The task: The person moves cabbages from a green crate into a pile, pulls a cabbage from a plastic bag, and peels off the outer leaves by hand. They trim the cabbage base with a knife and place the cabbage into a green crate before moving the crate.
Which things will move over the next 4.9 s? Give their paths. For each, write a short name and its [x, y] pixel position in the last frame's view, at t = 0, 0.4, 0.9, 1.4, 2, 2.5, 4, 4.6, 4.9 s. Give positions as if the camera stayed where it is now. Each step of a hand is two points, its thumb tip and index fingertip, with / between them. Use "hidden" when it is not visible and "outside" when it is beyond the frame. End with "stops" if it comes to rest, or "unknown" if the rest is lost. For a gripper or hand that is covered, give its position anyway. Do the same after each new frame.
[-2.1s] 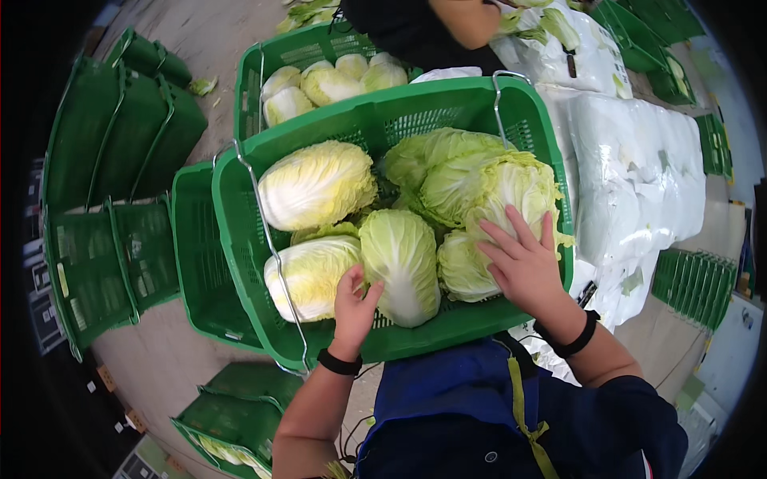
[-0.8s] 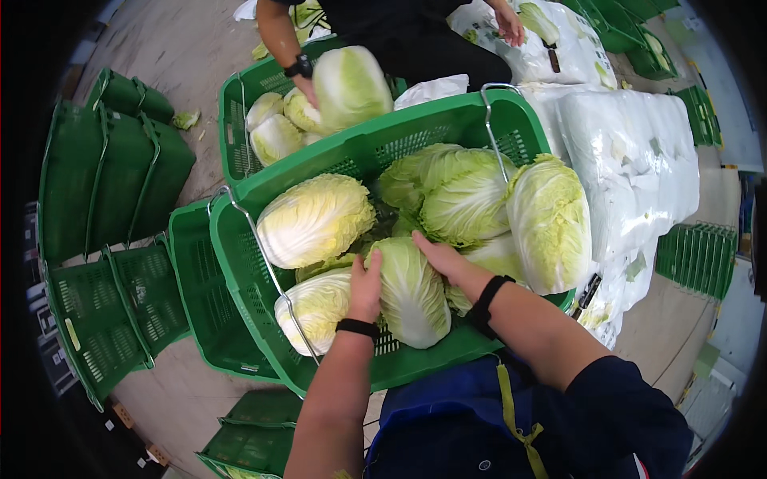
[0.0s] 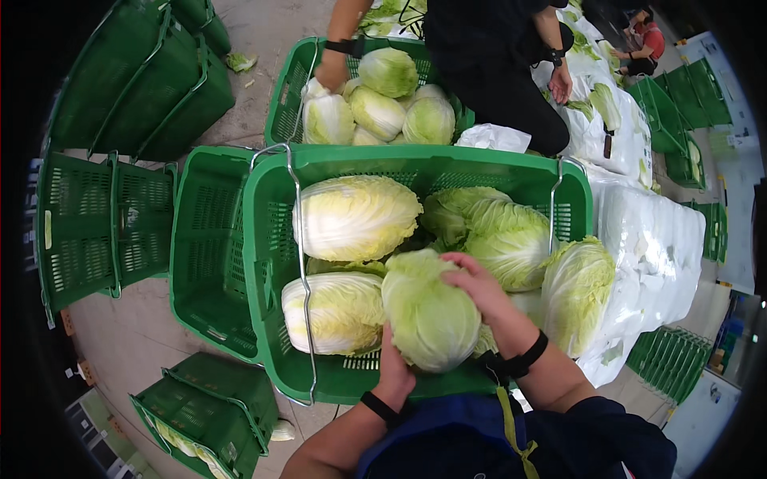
pale green napa cabbage: [578, 293] [578, 293] [578, 293] [578, 293] [578, 293] [578, 293] [436, 315] [421, 315] [425, 316]
light green napa cabbage: [430, 309] [442, 233] [422, 223] [425, 220] [429, 227] [426, 223] [418, 219] stops
yellow-white napa cabbage: [357, 218] [357, 218] [324, 224] [332, 237] stops
left hand: [385, 321]/[406, 310] [409, 245]/[401, 247] [400, 201]/[382, 185] [425, 229]/[389, 189] [434, 196]/[402, 177] [425, 178]/[394, 177] [396, 312]/[412, 308] [414, 352]/[413, 339] [425, 342]/[414, 338]
right hand: [444, 270]/[439, 261] [475, 193]/[455, 198] [446, 216]/[471, 198] [464, 196]/[473, 194] [452, 177]/[434, 188] [430, 208]/[460, 188] [449, 353]/[471, 304] [425, 313]/[438, 267] [421, 306]/[438, 264]

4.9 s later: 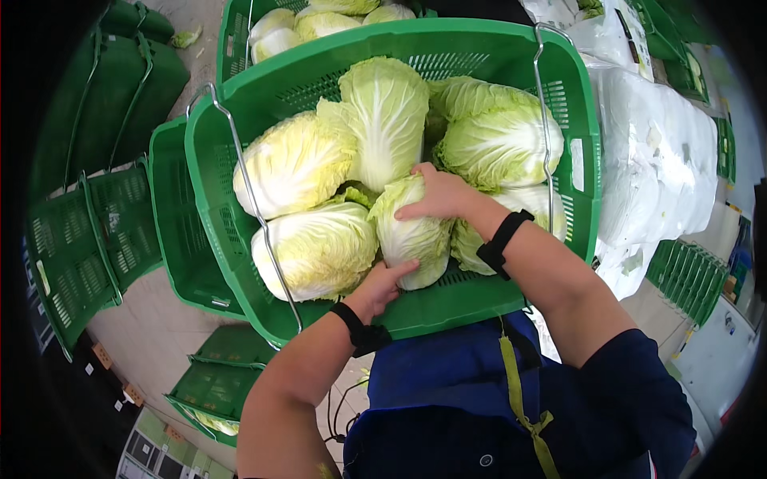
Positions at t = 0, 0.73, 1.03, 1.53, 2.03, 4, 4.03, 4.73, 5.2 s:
green crate of cabbages: [395, 180] [395, 180] [387, 172] [387, 162] [425, 134] [411, 257] [408, 261] [280, 327] [246, 328]
left hand: [417, 261]/[409, 258] [288, 329]/[279, 313] [286, 312]/[264, 309] [292, 311]/[269, 308] [260, 310]/[272, 303] [256, 323]/[246, 313] [258, 331]/[248, 322] [280, 420]/[276, 422] [271, 427]/[276, 428]
right hand: [402, 220]/[419, 169] [592, 222]/[608, 203] [574, 205]/[587, 192] [574, 195]/[580, 177] [592, 210]/[604, 198] [563, 299]/[568, 292] [562, 298]/[568, 290] [337, 260]/[332, 224] [181, 259]/[181, 232]

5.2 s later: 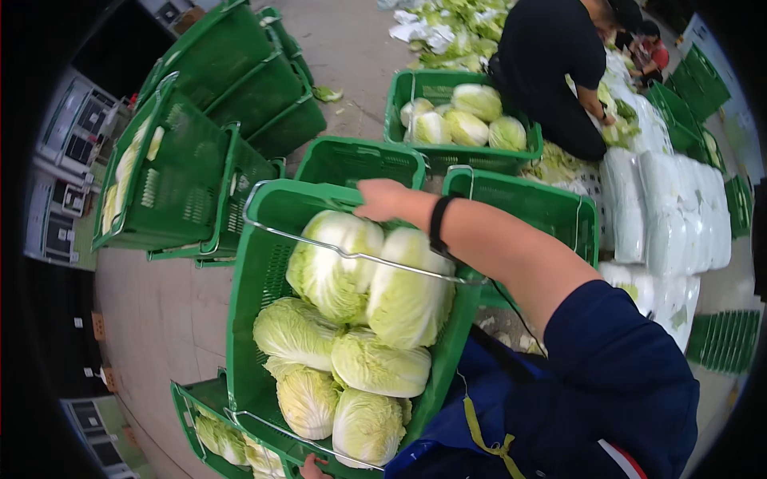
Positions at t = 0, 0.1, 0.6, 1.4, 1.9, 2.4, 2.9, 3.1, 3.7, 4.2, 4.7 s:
green crate of cabbages: [354, 329] [348, 324] [331, 316] [310, 289] [317, 274] [333, 288] [343, 293] [337, 286] [310, 275] [326, 283] [317, 307]
empty green crate: [533, 222] [533, 222] [533, 222] [533, 222] [526, 259] [539, 345] [571, 449] [569, 464] [551, 471] [552, 477] outside
left hand: [312, 455]/[317, 458] [313, 456]/[320, 461] outside/[317, 467] [302, 447]/[286, 431] [307, 433]/[296, 422] [302, 437]/[295, 424] [294, 404]/[290, 397] [288, 383]/[283, 375] [269, 356]/[259, 346] [285, 362]/[291, 358] [305, 411]/[308, 414]
right hand: [362, 214]/[366, 198] [358, 208]/[362, 189] [503, 346]/[503, 344] [384, 328]/[384, 290] [525, 304]/[523, 310] [544, 377]/[546, 380] [550, 456]/[554, 457] outside outside [552, 466]/[556, 463] [582, 328]/[584, 315]

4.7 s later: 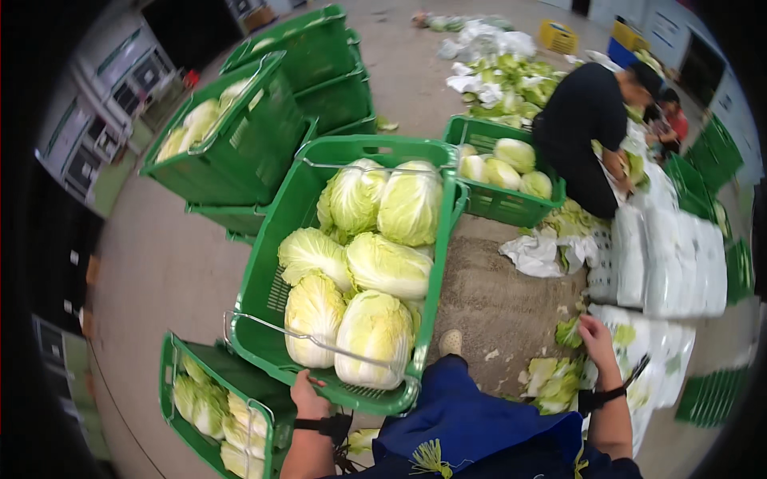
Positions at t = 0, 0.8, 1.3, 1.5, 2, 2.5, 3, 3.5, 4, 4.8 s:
green crate of cabbages: [350, 273] [361, 273] [383, 297] [385, 295] [399, 293] [479, 287] [508, 291] [519, 318] [511, 296] [505, 288]
empty green crate: outside [256, 459] stops
left hand: [306, 370]/[307, 375] [325, 379]/[322, 381] [300, 378]/[297, 379] [297, 372]/[295, 375] [301, 366]/[306, 378] [333, 380]/[336, 385] [396, 273]/[393, 275] [436, 281]/[433, 281] [424, 280]/[422, 281] [433, 259]/[430, 260]
right hand: [580, 329]/[582, 319] [417, 148]/[422, 137] [507, 217]/[505, 212] [500, 208]/[504, 197] [491, 203]/[495, 206] [536, 254]/[537, 255] [602, 322]/[603, 322] [614, 345]/[614, 346] [591, 311]/[592, 314] [590, 294]/[591, 306]

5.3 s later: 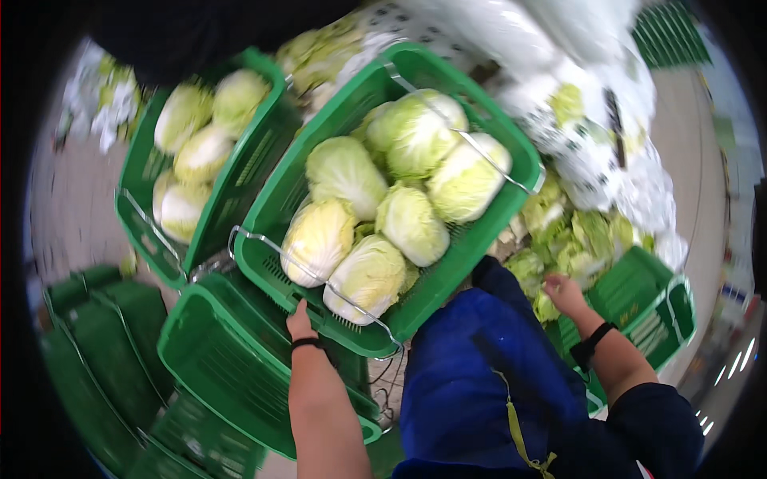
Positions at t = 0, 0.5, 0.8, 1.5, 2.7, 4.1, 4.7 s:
green crate of cabbages: [386, 201] [440, 207] [440, 207] [440, 207] hidden hidden hidden
empty green crate: [629, 317] [629, 317] [629, 317] [639, 343] [610, 373] [382, 202] [547, 137]
left hand: [303, 300]/[305, 302] [337, 330]/[336, 328] [566, 299]/[560, 281] [657, 299]/[680, 286] outside [349, 417]/[330, 413] [546, 236]/[519, 205]
right hand: [543, 288]/[547, 279] [526, 418]/[519, 420] [540, 417]/[527, 421] [562, 403]/[559, 404] [724, 232]/[723, 226] [649, 174]/[641, 155] [643, 278]/[638, 275]

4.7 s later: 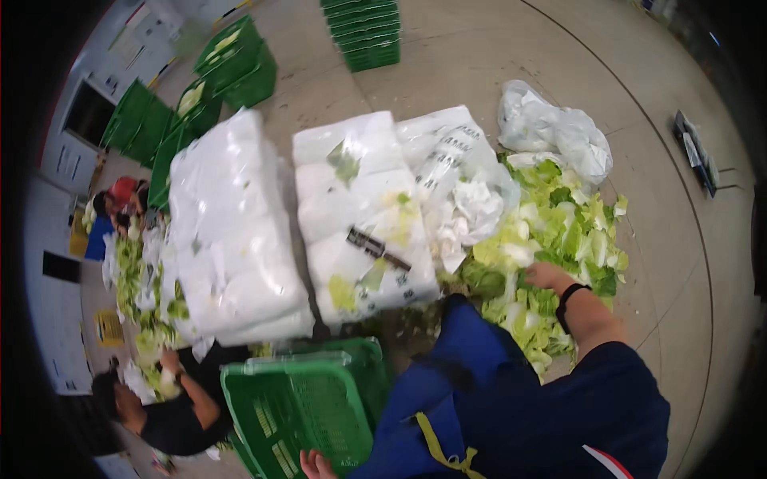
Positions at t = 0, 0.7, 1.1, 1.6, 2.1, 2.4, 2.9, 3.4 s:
clear plastic bag with green print: [453, 174] [453, 174] [452, 176] [449, 170] [456, 180] [448, 181] [452, 190] [468, 194]
white wrapping paper: [467, 218] [467, 218] [460, 226] [463, 239] stops
left hand: [314, 456]/[305, 453] [451, 199]/[438, 186] [444, 214]/[433, 211] [416, 185]/[418, 187] [429, 201]/[427, 202] [458, 229]/[452, 231] [407, 197]/[402, 198] [419, 183]/[417, 177]
right hand: [525, 284]/[528, 275] [457, 222]/[462, 210] [473, 197]/[471, 193] [439, 190]/[443, 185] [464, 211]/[467, 199] [429, 187]/[434, 175] [454, 218]/[458, 206] [465, 210]/[477, 202]

